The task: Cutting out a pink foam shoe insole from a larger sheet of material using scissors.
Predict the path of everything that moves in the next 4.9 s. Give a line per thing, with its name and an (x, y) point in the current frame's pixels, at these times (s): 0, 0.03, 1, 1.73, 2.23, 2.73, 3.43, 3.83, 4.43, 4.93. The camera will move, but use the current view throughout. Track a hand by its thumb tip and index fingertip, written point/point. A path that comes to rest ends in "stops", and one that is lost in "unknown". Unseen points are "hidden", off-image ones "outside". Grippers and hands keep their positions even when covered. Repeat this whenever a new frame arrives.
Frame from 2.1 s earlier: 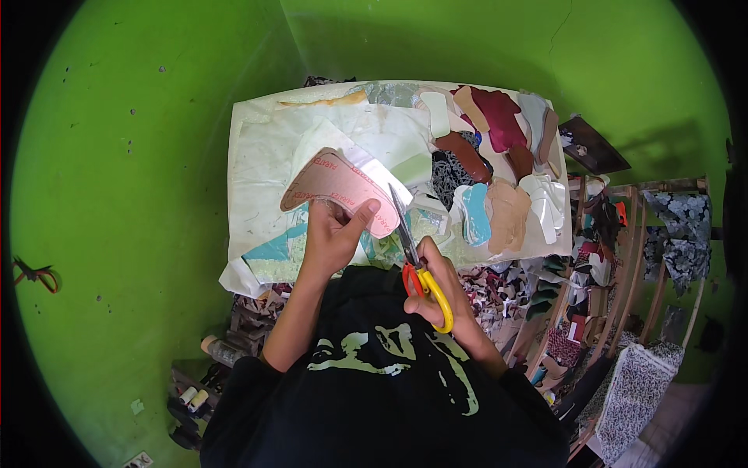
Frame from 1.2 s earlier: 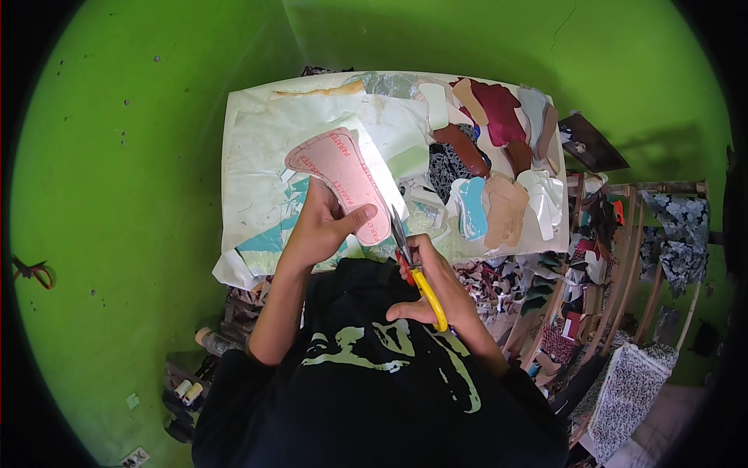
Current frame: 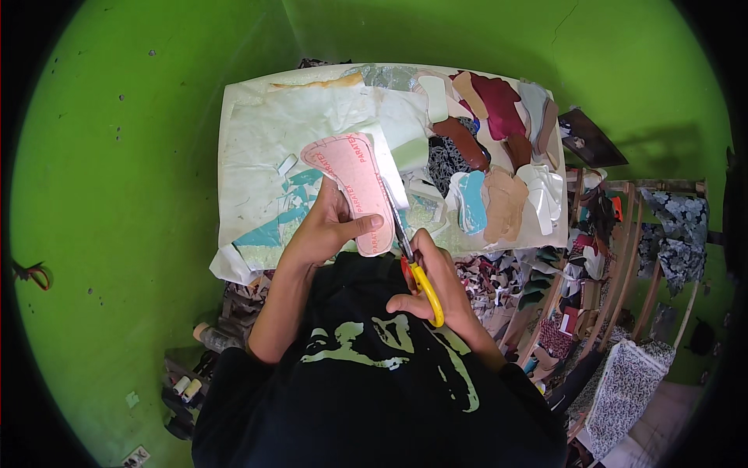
scissors with yellow and red handles: (410, 257) (410, 257) (411, 243) (435, 191) (418, 196) (425, 187) (417, 246) (406, 245) (403, 236) (406, 225)
pink insole template: (356, 186) (357, 186) (374, 196) (379, 206) (381, 213) (378, 207) (350, 188) (360, 192) (364, 193) (369, 190)
white-backed teal insole piece: (381, 158) (381, 158) (394, 161) (382, 152) (381, 161) (378, 157) (340, 127) (355, 127) (369, 131) (387, 143)
left hand: (384, 220)/(356, 154) (384, 220)/(356, 154) (389, 231)/(371, 168) (397, 238)/(382, 178) (397, 247)/(390, 186) (395, 228)/(387, 185) (345, 164)/(352, 166) (361, 172)/(364, 163) (366, 174)/(364, 160) (379, 176)/(374, 171)
right hand: (382, 316)/(418, 257) (381, 316)/(418, 258) (382, 298)/(410, 243) (402, 206)/(417, 177) (396, 207)/(403, 174) (391, 202)/(406, 165) (397, 300)/(423, 244) (390, 300)/(414, 245) (373, 285)/(412, 236) (367, 269)/(415, 222)

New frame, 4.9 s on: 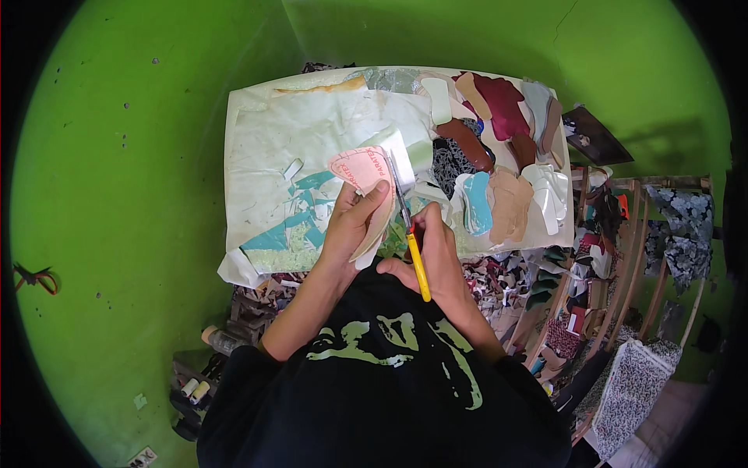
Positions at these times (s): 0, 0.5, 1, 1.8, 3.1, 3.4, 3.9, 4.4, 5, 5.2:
scissors with yellow and red handles: (409, 228) (413, 215) (421, 216) (427, 228) (427, 229) (443, 216) (432, 205) (335, 219) (264, 253) (251, 252)
pink insole template: (373, 194) (379, 199) (390, 208) (387, 212) (386, 215) (384, 221) (374, 264) (285, 272) (210, 257) (207, 251)
white-backed teal insole piece: (389, 147) (393, 156) (389, 163) (381, 163) (386, 167) (387, 172) (384, 204) (295, 212) (204, 194) (197, 190)
left hand: (382, 181)/(377, 175) (387, 194)/(386, 188) (400, 202)/(399, 187) (397, 205)/(395, 188) (395, 210)/(397, 191) (397, 217)/(396, 194) (380, 244)/(384, 223) (295, 234)/(304, 226) (208, 215)/(217, 205) (200, 209)/(209, 199)
right hand: (371, 272)/(419, 225) (383, 253)/(426, 211) (400, 257)/(428, 215) (399, 280)/(436, 223) (409, 273)/(435, 231) (415, 240)/(443, 221) (394, 223)/(425, 205) (299, 239)/(335, 205) (242, 308)/(281, 239) (230, 305)/(268, 244)

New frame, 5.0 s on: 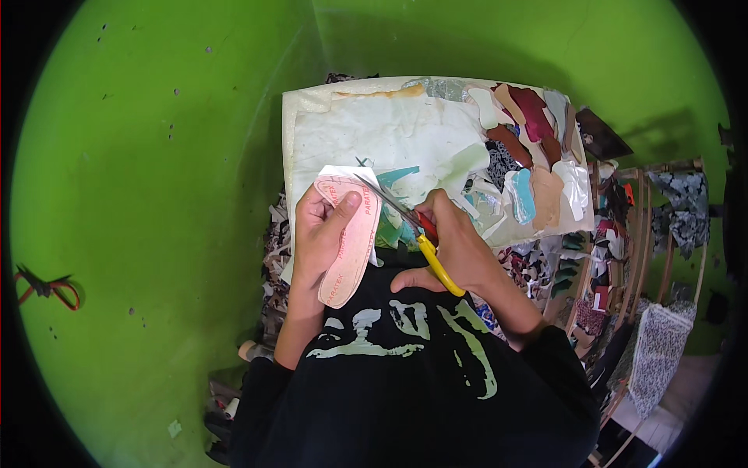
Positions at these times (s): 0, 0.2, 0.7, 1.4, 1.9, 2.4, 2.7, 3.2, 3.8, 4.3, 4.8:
scissors with yellow and red handles: (418, 230) (407, 230) (416, 224) (413, 217) (409, 210) (411, 210) (425, 206) (437, 213) (451, 220) stops
pink insole template: (353, 240) (347, 235) (348, 231) (364, 221) (365, 218) (369, 220) (374, 218) (377, 219) (372, 225) (371, 233) (373, 245)
white-backed teal insole piece: (348, 173) (336, 169) (347, 164) (343, 155) (339, 151) (345, 152) (354, 151) (367, 153) (384, 163) (389, 179) (395, 193)
left hand: (357, 195)/(360, 185) (344, 189)/(347, 180) (353, 185)/(356, 177) (352, 171)/(359, 170) (349, 169)/(357, 166) (351, 170)/(359, 165) (359, 170)/(365, 168) (375, 171)/(377, 167) (387, 184)/(390, 175) (395, 201)/(394, 191) (404, 213)/(403, 205)
right hand: (393, 290)/(431, 217) (381, 288)/(422, 222) (395, 290)/(425, 212) (386, 283)/(424, 212) (379, 275)/(421, 204) (383, 271)/(422, 206) (394, 269)/(432, 199) (417, 286)/(439, 204) (433, 290)/(460, 207) (438, 287)/(469, 208) (444, 289)/(467, 210)

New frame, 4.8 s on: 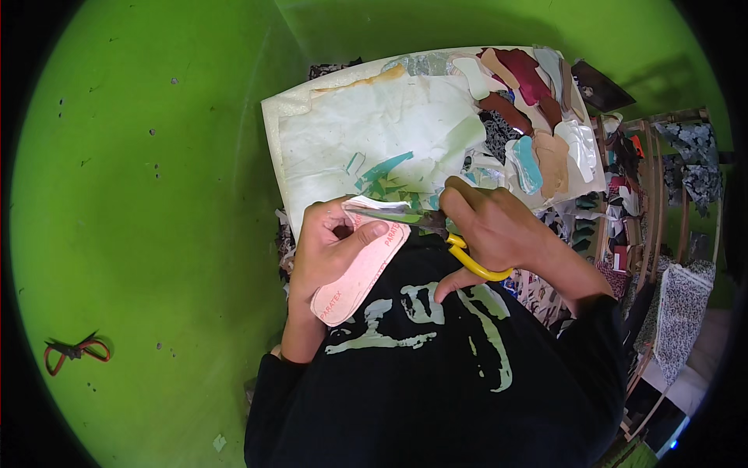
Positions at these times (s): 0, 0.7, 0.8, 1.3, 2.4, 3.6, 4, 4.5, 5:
scissors with yellow and red handles: (442, 229) (441, 232) (444, 232) (440, 241) (419, 184) (421, 200) stops
pink insole template: (361, 262) (364, 268) (363, 267) (362, 276) (361, 214) (375, 195) (383, 192) (393, 189) hidden
white-backed teal insole piece: (376, 204) hidden hidden hidden hidden (361, 218) (407, 212) (509, 192) (547, 163)
left hand: (388, 225)/(388, 213) (390, 234)/(387, 228) (391, 235)/(390, 227) (391, 245)/(399, 230) (349, 187)/(360, 180) (335, 205)/(360, 196) (384, 194)/(393, 197) (479, 179)/(475, 175) (513, 150)/(513, 148)
right hand: (441, 296)/(457, 209) (447, 302)/(457, 210) (450, 301)/(458, 208) (452, 309)/(454, 217) (423, 195)/(429, 175) (386, 220)/(394, 201) (413, 231)/(413, 226) (508, 218)/(510, 217) (544, 195)/(550, 195)

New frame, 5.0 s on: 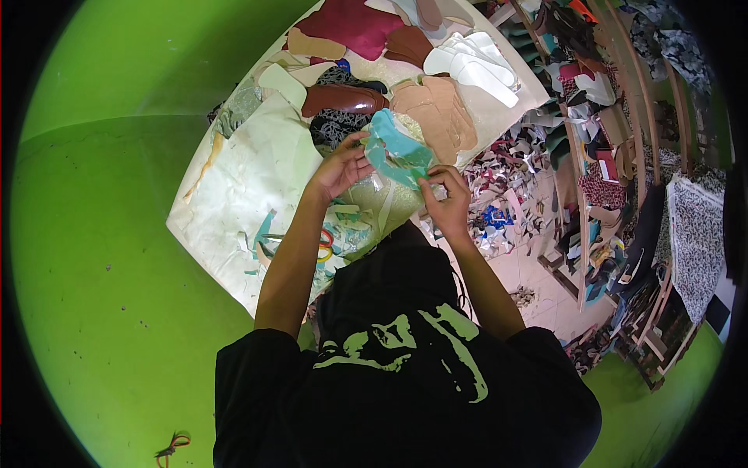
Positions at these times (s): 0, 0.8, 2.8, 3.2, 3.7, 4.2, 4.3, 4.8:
scissors with yellow and red handles: (318, 242) (318, 242) (286, 269) (285, 273) (288, 269) (302, 278) stops
pink insole template: hidden hidden (277, 309) (281, 296) (279, 294) (280, 289) stops
white-backed teal insole piece: (397, 153) (397, 143) (382, 163) stops
left hand: (363, 145)/(370, 135) (371, 134)/(367, 116) (277, 300)/(283, 290) (286, 293)/(287, 292) (284, 294)/(282, 295) (285, 289)/(285, 292) (286, 288)/(287, 291) (288, 291)/(291, 298)
right hand: (425, 183)/(432, 180) (426, 167)/(435, 160) (287, 284)/(303, 257) (287, 287)/(297, 262) (294, 282)/(303, 258) (307, 289)/(318, 270) stops

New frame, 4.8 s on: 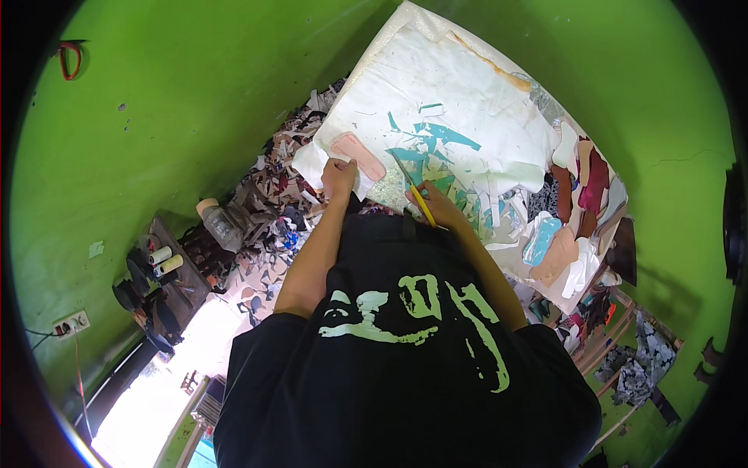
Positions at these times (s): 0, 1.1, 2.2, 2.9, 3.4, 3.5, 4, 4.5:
scissors with yellow and red handles: (413, 186) (421, 185) (414, 191) (405, 183) (405, 180) (405, 179) (403, 183) (395, 175)
left hand: (352, 163)/(341, 168) (383, 183)/(344, 141) (367, 165)/(345, 135) (376, 179)/(347, 145) (370, 169)/(382, 181) (371, 165)/(379, 173) (375, 170)/(375, 172) (375, 172)/(375, 173)
right hand: (406, 194)/(416, 195) (418, 199)/(435, 192) (412, 201)/(421, 202) (405, 190)/(410, 195) (406, 190)/(413, 193) (406, 190)/(414, 192) (404, 184)/(413, 199) (396, 178)/(409, 190)

